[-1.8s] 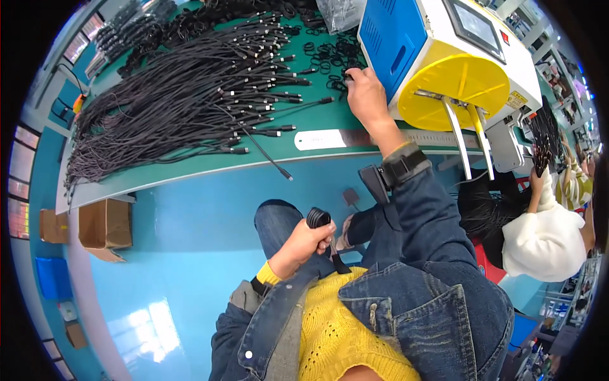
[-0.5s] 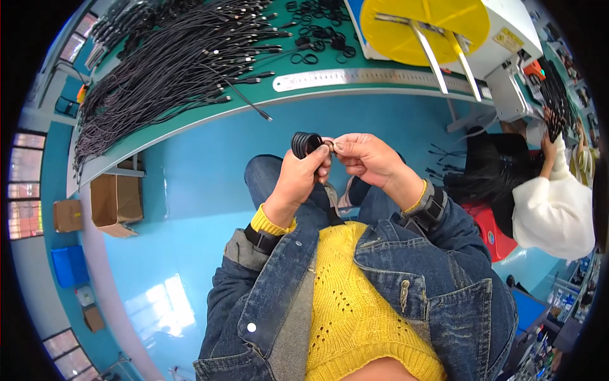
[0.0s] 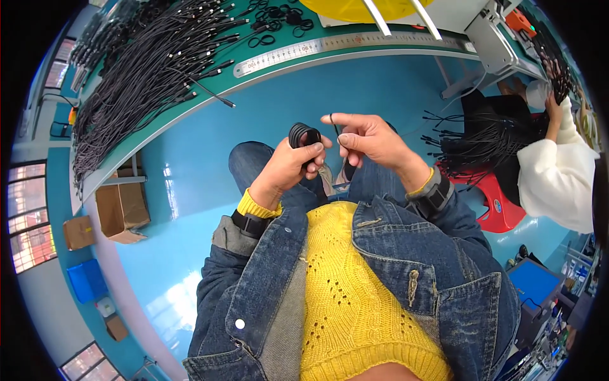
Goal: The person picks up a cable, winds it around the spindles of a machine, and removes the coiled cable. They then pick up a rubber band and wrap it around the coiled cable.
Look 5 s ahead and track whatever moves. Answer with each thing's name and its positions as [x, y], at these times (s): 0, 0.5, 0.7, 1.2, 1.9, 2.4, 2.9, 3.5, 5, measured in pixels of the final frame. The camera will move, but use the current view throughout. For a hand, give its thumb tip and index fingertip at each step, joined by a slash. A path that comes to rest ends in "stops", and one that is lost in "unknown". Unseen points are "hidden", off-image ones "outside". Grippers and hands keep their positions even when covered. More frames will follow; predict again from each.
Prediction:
black cable: hidden hidden hidden hidden hidden [89, 118] [205, 180] [383, 111] outside
left hand: [322, 146]/[324, 148] [324, 160]/[327, 147] [316, 161]/[325, 138] [336, 155]/[335, 149] [156, 81]/[148, 77] [90, 119]/[87, 113] [295, 187]/[296, 180] [351, 109]/[354, 107] [335, 7]/outside
right hand: [339, 144]/[327, 136] [328, 145]/[324, 139] [342, 126]/[337, 130] [307, 141]/[322, 134] [340, 165]/[345, 165] [344, 152]/[345, 146] [350, 157]/[331, 137] [458, 132]/[462, 112] [422, 111]/[420, 112]

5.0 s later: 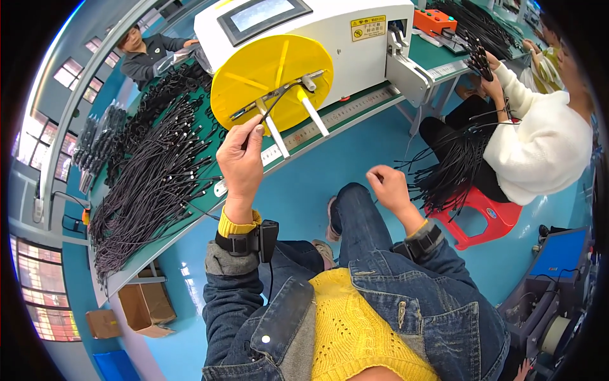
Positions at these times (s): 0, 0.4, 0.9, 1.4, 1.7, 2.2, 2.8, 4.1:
black cable: [274, 102] [282, 109] [288, 118] [301, 114] [298, 117] [302, 123] [320, 141] [295, 244]
left hand: [261, 130]/[259, 118] [263, 137]/[258, 121] [275, 154]/[268, 137] [300, 134]/[288, 108] [283, 134]/[260, 109] [289, 135]/[275, 104] [318, 157]/[302, 152] [299, 214]/[311, 228]
right hand: [371, 175]/[371, 175] [371, 187]/[373, 187] [367, 192]/[367, 194] [350, 151]/[350, 147] [318, 138]/[326, 113] [312, 140]/[310, 84] [319, 145]/[331, 130] [300, 226]/[302, 220]

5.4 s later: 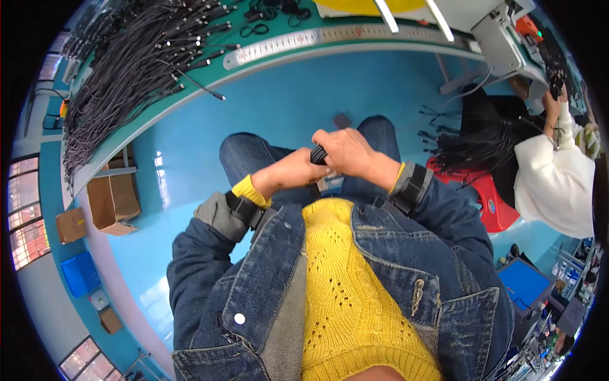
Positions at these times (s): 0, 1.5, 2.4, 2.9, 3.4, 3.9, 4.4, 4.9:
black cable: [319, 155] [237, 23] [227, 21] [260, 63] [286, 106] [280, 111] hidden hidden
black rubber band: hidden [269, 25] [308, 39] [295, 72] [310, 95] hidden hidden hidden
left hand: [333, 170]/[329, 174] [262, 22]/[260, 25] [255, 24]/[252, 23] [285, 69]/[281, 68] [305, 128]/[302, 123] [306, 136]/[302, 126] [322, 145]/[316, 139] [143, 50]/[139, 53]
right hand: [326, 155]/[326, 146] [271, 19]/[273, 23] [311, 34]/[313, 42] [300, 61]/[295, 69] [318, 109]/[308, 93] [318, 109]/[309, 107] [285, 134]/[303, 120] [335, 149]/[339, 156]

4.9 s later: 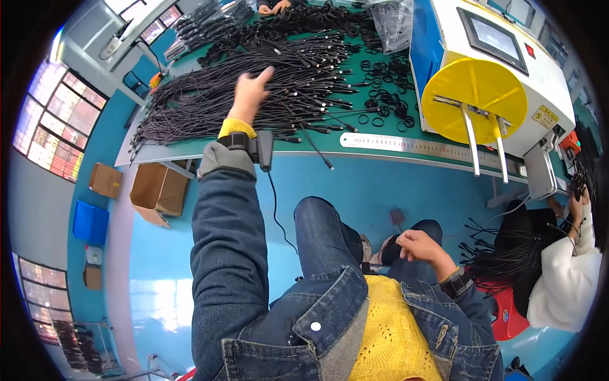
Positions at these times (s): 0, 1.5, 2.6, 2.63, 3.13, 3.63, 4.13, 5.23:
black cable: hidden [412, 208] [482, 117] [480, 117] [471, 110] [477, 112] [480, 143] [477, 147]
left hand: [272, 85]/[264, 85] [373, 204]/[380, 197] [471, 119]/[472, 114] [470, 118]/[471, 113] [453, 122]/[454, 114] [452, 132]/[456, 117] [455, 151]/[459, 135] [467, 157]/[463, 113]
right hand: [397, 237]/[397, 244] [482, 224]/[475, 206] [490, 137]/[494, 136] [489, 135]/[492, 134] [474, 192]/[476, 196] [453, 229]/[450, 233] [447, 230]/[444, 236] [469, 163]/[503, 120]

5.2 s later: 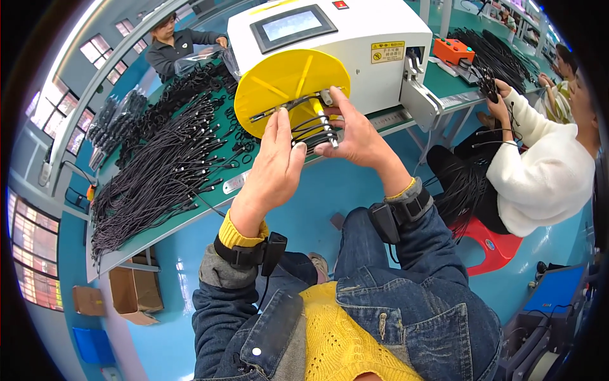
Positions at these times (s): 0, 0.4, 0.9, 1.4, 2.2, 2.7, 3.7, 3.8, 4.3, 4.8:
black cable: [310, 131] [317, 127] [326, 142] [304, 250] [301, 261] [304, 260] [304, 261] [303, 260] [296, 252] [251, 236]
left hand: [299, 148]/[280, 114] [307, 143]/[300, 117] [319, 154]/[308, 149] [308, 231]/[314, 237] [311, 253]/[317, 264] [317, 265]/[314, 276] [313, 266]/[315, 274] [312, 266]/[313, 273] [309, 264]/[307, 262] [266, 240]/[264, 243]
right hand: [314, 149]/[331, 88] [315, 141]/[329, 112] [327, 149]/[339, 134] [313, 233]/[315, 225] [304, 254]/[305, 248] [310, 255]/[307, 250] [310, 255]/[313, 253] [312, 255]/[316, 254] [298, 248]/[297, 241] [249, 157]/[251, 152]

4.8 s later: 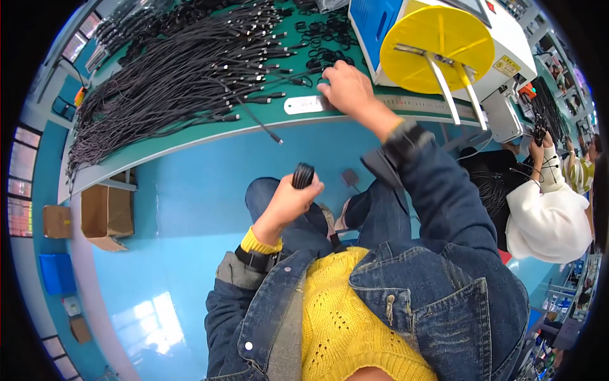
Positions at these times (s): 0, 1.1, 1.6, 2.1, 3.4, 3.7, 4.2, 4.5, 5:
black cable: [303, 176] [345, 192] [353, 198] [344, 190] [360, 189] [359, 188] [355, 201] [358, 205] hidden
black rubber band: hidden [373, 202] [365, 186] hidden hidden hidden hidden hidden hidden
left hand: [322, 186]/[317, 188] [360, 204]/[356, 206] [366, 210]/[359, 212] [361, 207]/[361, 194] [358, 202]/[360, 190] [357, 197]/[357, 190] [365, 218]/[359, 205] [370, 210]/[360, 199] [367, 212]/[359, 206]
right hand: [324, 83]/[327, 77] [373, 201]/[362, 194] [368, 206]/[359, 179] [365, 188]/[360, 189] [371, 181]/[360, 190] [369, 185]/[363, 184] [359, 186]/[358, 192] [356, 184]/[362, 189] [347, 194]/[356, 191]

